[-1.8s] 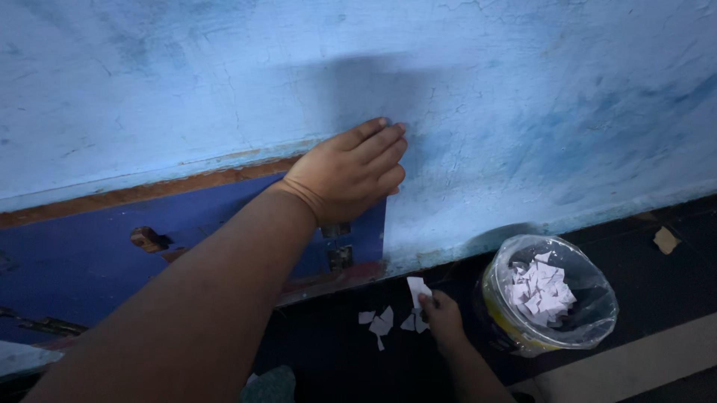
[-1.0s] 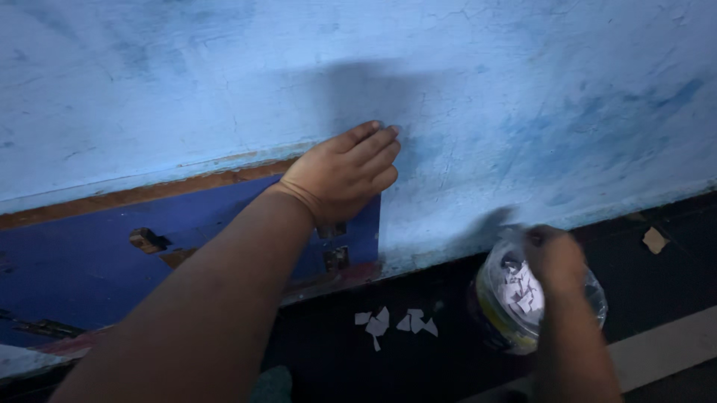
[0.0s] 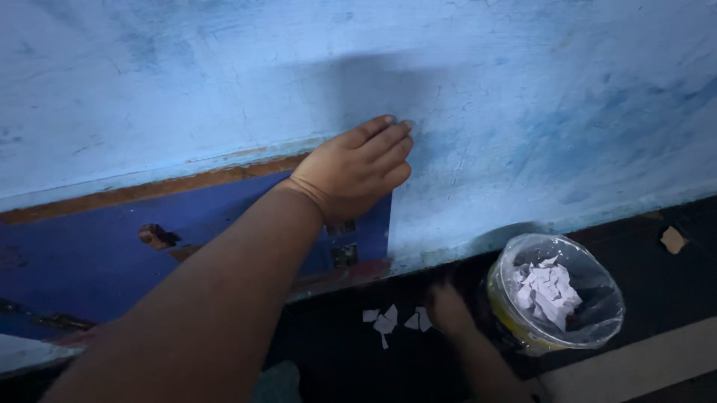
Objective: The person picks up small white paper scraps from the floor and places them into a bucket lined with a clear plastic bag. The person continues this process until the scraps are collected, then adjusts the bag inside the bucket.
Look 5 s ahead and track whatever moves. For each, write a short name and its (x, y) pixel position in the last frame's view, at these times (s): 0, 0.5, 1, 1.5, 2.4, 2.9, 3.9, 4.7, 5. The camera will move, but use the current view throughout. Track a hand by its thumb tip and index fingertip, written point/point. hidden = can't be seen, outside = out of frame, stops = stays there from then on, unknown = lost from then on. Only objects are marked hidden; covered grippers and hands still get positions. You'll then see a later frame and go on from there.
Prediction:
right hand: (429, 301)/(429, 296) (449, 340)/(441, 333) (449, 346)/(439, 328) (448, 345)/(445, 327) (447, 349)/(447, 331) (436, 313)/(439, 280) (472, 245)/(508, 226) (449, 349)/(438, 331) (446, 347)/(443, 338)

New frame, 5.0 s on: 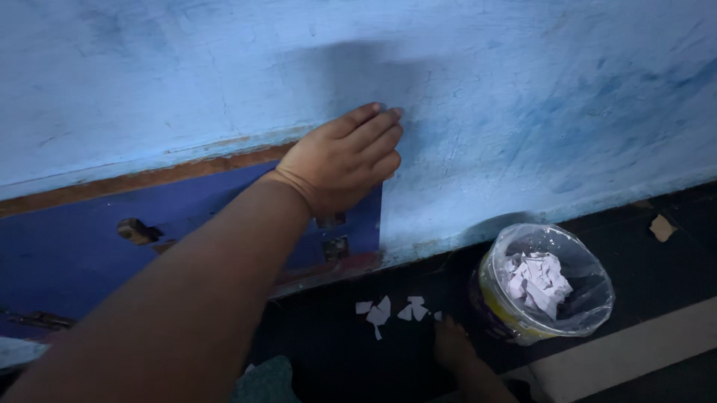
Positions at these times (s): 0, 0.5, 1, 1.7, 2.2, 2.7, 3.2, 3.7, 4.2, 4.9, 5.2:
white four-sided paper scrap: (438, 317) (441, 314) (442, 315) (442, 313) (466, 285) (508, 235) hidden hidden hidden hidden hidden
right hand: (441, 340)/(437, 331) (437, 350)/(441, 329) (444, 344)/(443, 330) (445, 338)/(445, 326) (421, 266)/(432, 243) (495, 236)/(513, 226) (512, 245)/(526, 257) (417, 261)/(423, 246) (421, 320)/(426, 297) (420, 352)/(415, 339) (422, 355)/(422, 336)

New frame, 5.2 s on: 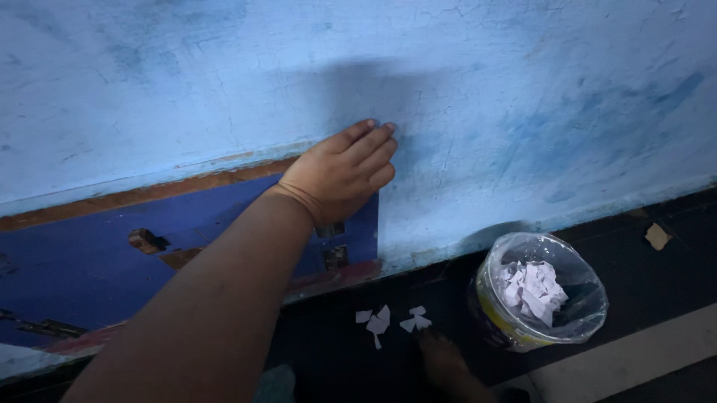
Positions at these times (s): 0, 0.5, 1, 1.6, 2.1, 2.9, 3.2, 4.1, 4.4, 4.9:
white wedge-shaped paper scrap: (422, 322) (421, 324) (422, 323) (426, 295) (422, 283) hidden hidden hidden hidden hidden
white triangular paper scrap: (408, 325) (408, 325) (411, 325) hidden hidden (435, 321) stops
right hand: (422, 362)/(421, 343) (427, 358)/(419, 341) (430, 354)/(430, 350) (425, 301)/(426, 289) (421, 284)/(418, 282) (528, 260)/(516, 246) (459, 247)/(447, 236) (442, 344)/(433, 334) (441, 354)/(430, 330) (441, 347)/(433, 333)

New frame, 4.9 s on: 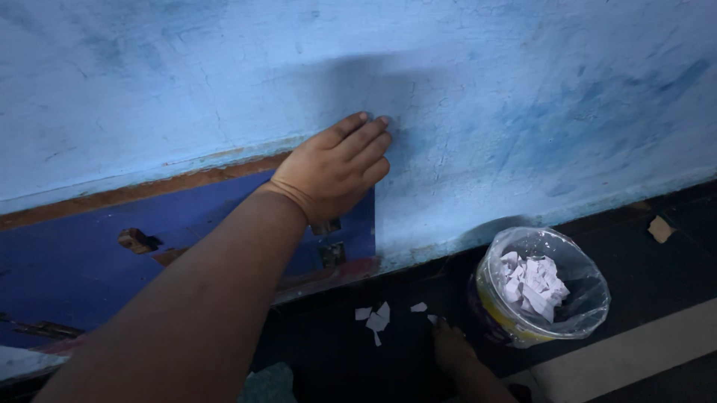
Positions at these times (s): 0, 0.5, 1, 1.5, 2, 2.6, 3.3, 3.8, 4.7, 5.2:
white triangular paper scrap: (432, 319) (430, 321) (416, 268) hidden hidden hidden hidden hidden hidden hidden
small white oblong paper scrap: (419, 308) (419, 308) (419, 308) (419, 308) (419, 308) (419, 308) (424, 309) hidden hidden (423, 282)
right hand: (441, 344)/(434, 330) (435, 325)/(442, 320) (419, 264)/(420, 264) (518, 240)/(526, 242) (429, 262)/(434, 249) (428, 353)/(431, 339) (422, 327)/(420, 311) (428, 347)/(424, 337) (425, 339)/(428, 337) (426, 279)/(425, 276)

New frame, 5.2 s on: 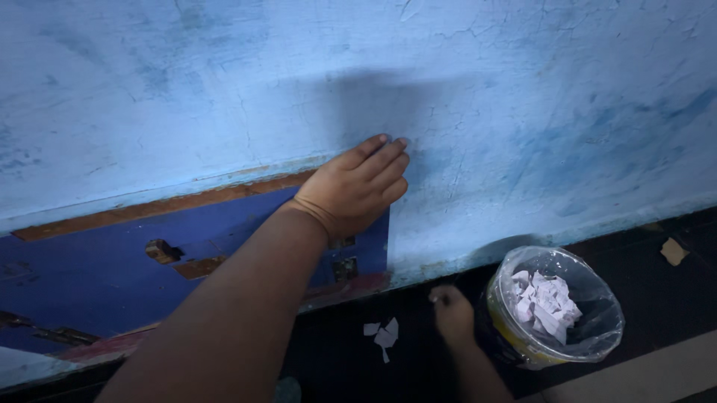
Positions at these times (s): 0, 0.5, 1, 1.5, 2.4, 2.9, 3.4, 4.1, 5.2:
small white oblong paper scrap: (435, 299) (440, 271) hidden hidden hidden hidden hidden hidden hidden
white pointed paper scrap: (393, 327) (393, 327) (393, 327) (393, 327) (393, 327) (394, 327) (431, 333) hidden hidden
broad white paper scrap: (384, 338) (384, 338) (384, 338) (384, 338) (384, 338) (383, 337) (417, 338) (419, 345) (423, 344)
right hand: (437, 295)/(436, 293) (437, 275)/(433, 261) (560, 262)/(556, 246) (485, 258)/(531, 228) (437, 369)/(440, 349) (397, 375)/(386, 351) (424, 360)/(420, 350) (431, 364)/(425, 355) (498, 249)/(493, 237)

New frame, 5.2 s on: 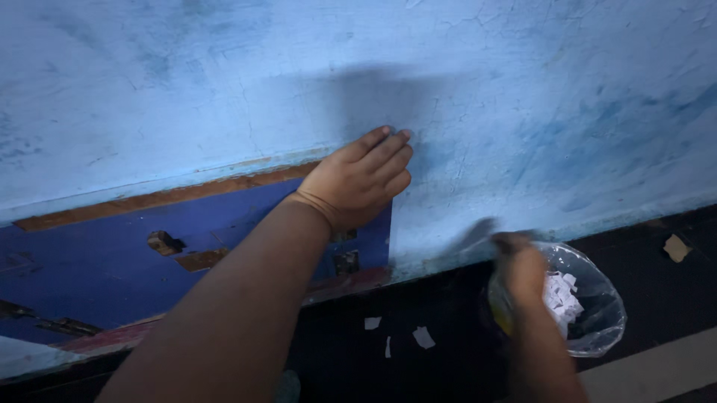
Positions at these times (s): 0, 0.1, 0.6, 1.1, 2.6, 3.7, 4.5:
broad white paper scrap: (423, 337) (423, 337) (423, 337) (423, 337) (421, 335) (426, 285) (418, 199)
right hand: (499, 245)/(494, 232) (529, 244)/(523, 239) (523, 257)/(548, 236) (436, 267)/(442, 245) (424, 366)/(422, 345) (430, 292)/(425, 296) (416, 203)/(408, 211)

